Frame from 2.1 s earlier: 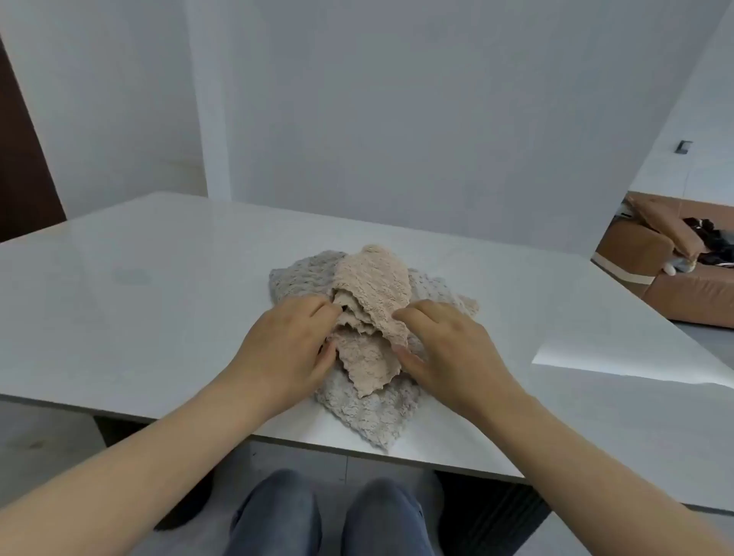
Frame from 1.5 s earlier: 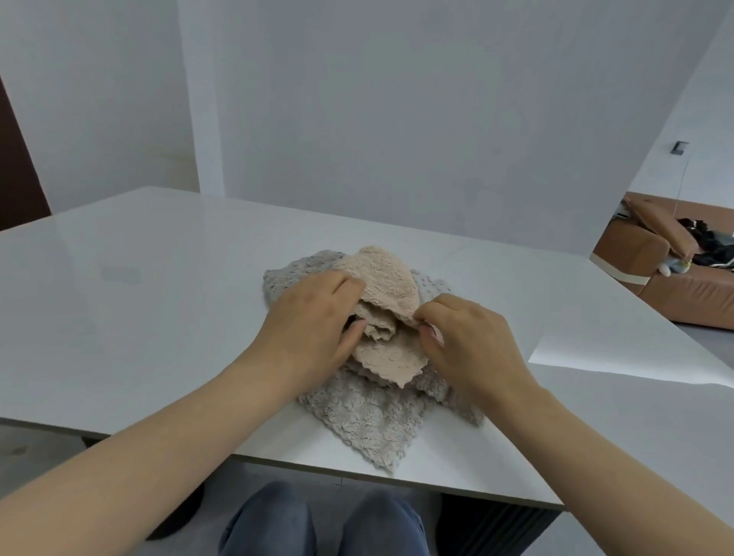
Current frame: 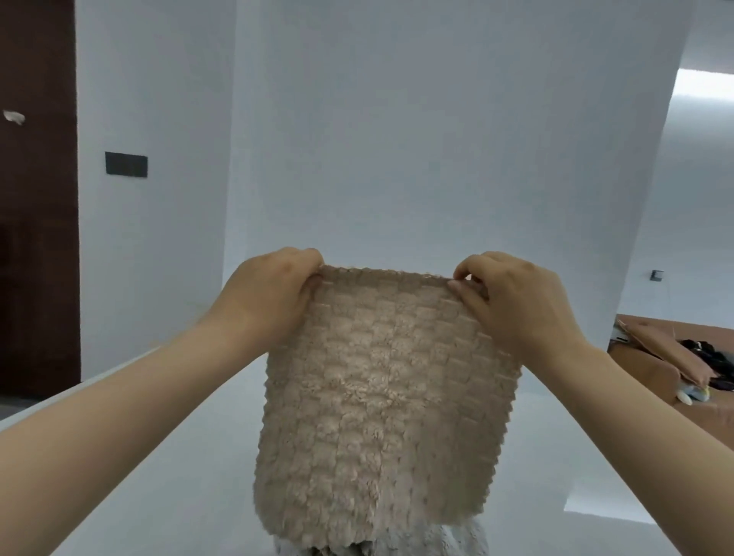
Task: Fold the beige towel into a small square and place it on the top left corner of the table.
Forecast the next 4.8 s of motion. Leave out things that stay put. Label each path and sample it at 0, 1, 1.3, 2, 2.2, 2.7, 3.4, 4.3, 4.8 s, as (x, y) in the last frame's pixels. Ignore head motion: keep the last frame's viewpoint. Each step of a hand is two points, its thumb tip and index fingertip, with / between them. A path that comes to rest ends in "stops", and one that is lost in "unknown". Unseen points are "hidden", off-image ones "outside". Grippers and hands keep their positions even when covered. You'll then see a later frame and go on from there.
beige textured towel: (384, 401) (360, 383) (364, 377) (372, 385) (374, 383) (362, 384) (373, 388) (363, 369) (339, 378)
left hand: (315, 264)/(312, 275) (336, 284)/(302, 306) (360, 288)/(352, 293) (357, 303)/(354, 308) (358, 301)/(363, 308) (366, 297)/(384, 305) (366, 297)/(385, 304) (331, 275)/(342, 277) (360, 281)/(364, 282)
right hand: (454, 277)/(460, 282) (406, 292)/(401, 299) (411, 305)/(392, 291) (394, 297)/(400, 308) (385, 310)/(384, 310) (376, 293)/(378, 313) (376, 297)/(380, 316) (412, 303)/(414, 289) (385, 307)/(385, 295)

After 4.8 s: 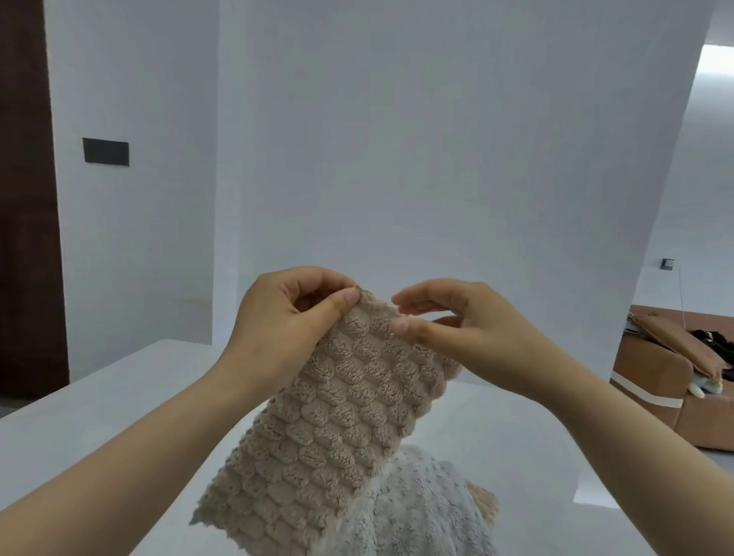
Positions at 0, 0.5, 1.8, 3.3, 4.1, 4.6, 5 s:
beige textured towel: (329, 422) (357, 424) (397, 394) (414, 410) (381, 426) (367, 477) (368, 521)
left hand: (356, 289)/(361, 291) (357, 330)/(347, 315) (338, 432)/(325, 444) (301, 462)/(307, 456) (255, 402)/(264, 414) (269, 410)/(274, 417) (332, 445)/(335, 453)
right hand: (390, 324)/(389, 306) (381, 287)/(386, 296) (426, 277)/(427, 289) (471, 303)/(470, 313) (469, 337)/(467, 347) (457, 405)/(456, 419) (404, 455)/(405, 465)

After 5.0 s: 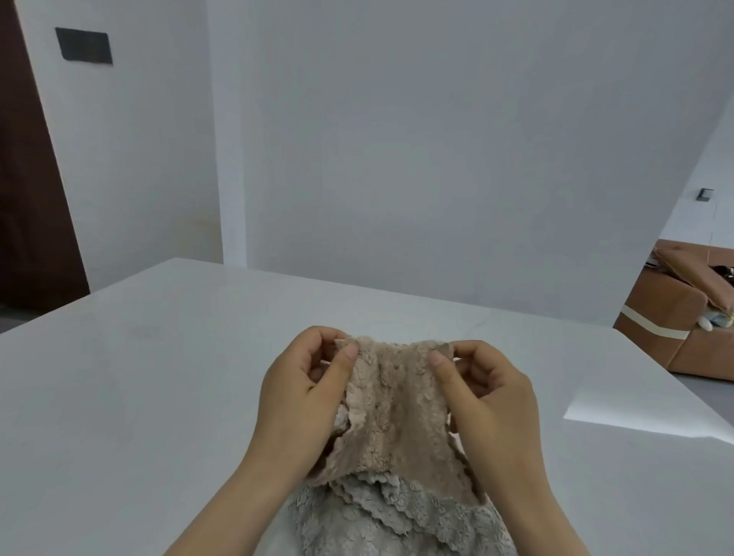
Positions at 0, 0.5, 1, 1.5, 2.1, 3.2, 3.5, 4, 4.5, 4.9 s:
beige textured towel: (393, 415) (376, 438) (377, 450) (369, 451) (370, 465) (332, 451) (329, 447) (345, 453) (349, 452) (361, 419)
left hand: (355, 345)/(358, 352) (361, 371)/(358, 366) (363, 391)/(360, 386) (362, 376)/(365, 373) (362, 384)/(369, 381) (286, 367)/(294, 379) (279, 366)/(289, 371) (311, 355)/(317, 354) (354, 356)/(356, 354) (323, 405)/(312, 400)
right hand: (432, 356)/(433, 365) (407, 379)/(393, 360) (376, 407)/(387, 392) (371, 399)/(397, 397) (361, 402)/(385, 391) (388, 411)/(404, 411) (385, 414)/(406, 417) (396, 399)/(409, 413) (364, 379)/(367, 381) (391, 350)/(394, 354)

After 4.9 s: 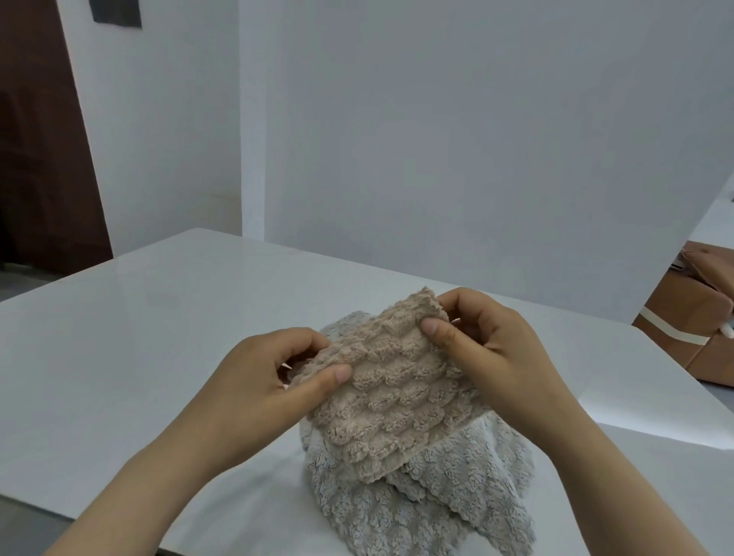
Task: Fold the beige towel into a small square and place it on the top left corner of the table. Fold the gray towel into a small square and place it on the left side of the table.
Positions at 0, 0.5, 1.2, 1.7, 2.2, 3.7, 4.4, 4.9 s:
beige textured towel: (390, 384) (375, 374) (348, 356) (270, 338) (186, 302) (137, 284) (125, 288) (125, 288)
left hand: (355, 368)/(342, 363) (311, 332)/(311, 360) (292, 354)/(303, 335) (230, 349)/(224, 307) (139, 334)/(153, 263) (98, 287)/(120, 264) (212, 333)/(232, 299) (331, 391)/(350, 352)
right hand: (423, 320)/(425, 325) (423, 305)/(423, 314) (393, 291)/(391, 305) (305, 329)/(284, 310) (197, 321)/(199, 265) (163, 297)/(174, 276) (284, 345)/(275, 321) (392, 393)/(383, 360)

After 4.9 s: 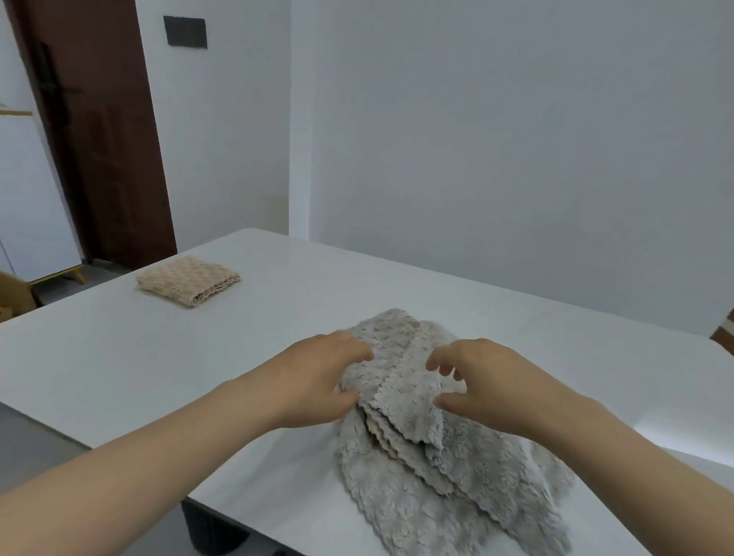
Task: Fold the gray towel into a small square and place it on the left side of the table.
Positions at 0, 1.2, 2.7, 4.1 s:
gray textured towel: (464, 433) (459, 388) (450, 281) (442, 317)
left hand: (365, 379)/(384, 344) (416, 414)/(406, 420) (403, 78)/(402, 94) (411, 147)/(403, 164)
right hand: (425, 387)/(416, 354) (423, 434)/(443, 430) (631, 134)/(617, 148) (609, 181)/(597, 182)

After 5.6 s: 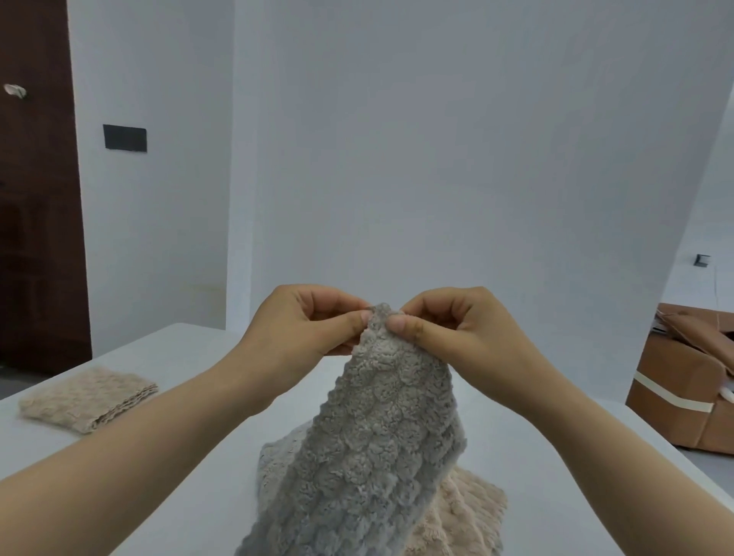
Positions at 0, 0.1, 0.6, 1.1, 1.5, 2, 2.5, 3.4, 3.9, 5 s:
gray textured towel: (369, 441) (377, 440) (382, 451) (390, 456) (350, 448) (338, 416) (358, 405) (325, 445) (363, 445) (394, 429)
left hand: (371, 316)/(379, 315) (371, 314)/(380, 314) (376, 322)/(389, 322) (378, 321)/(393, 326) (358, 302)/(368, 314) (320, 283)/(328, 294) (304, 274)/(313, 290) (368, 295)/(379, 307) (374, 348)/(360, 327) (353, 444)/(294, 466)
right hand: (386, 316)/(390, 335) (384, 322)/(389, 339) (383, 323)/(390, 342) (387, 326)/(392, 344) (393, 337)/(403, 354) (406, 363)/(434, 383) (431, 318)/(436, 319) (385, 329)/(380, 320) (380, 321)/(382, 331) (445, 302)/(441, 307)

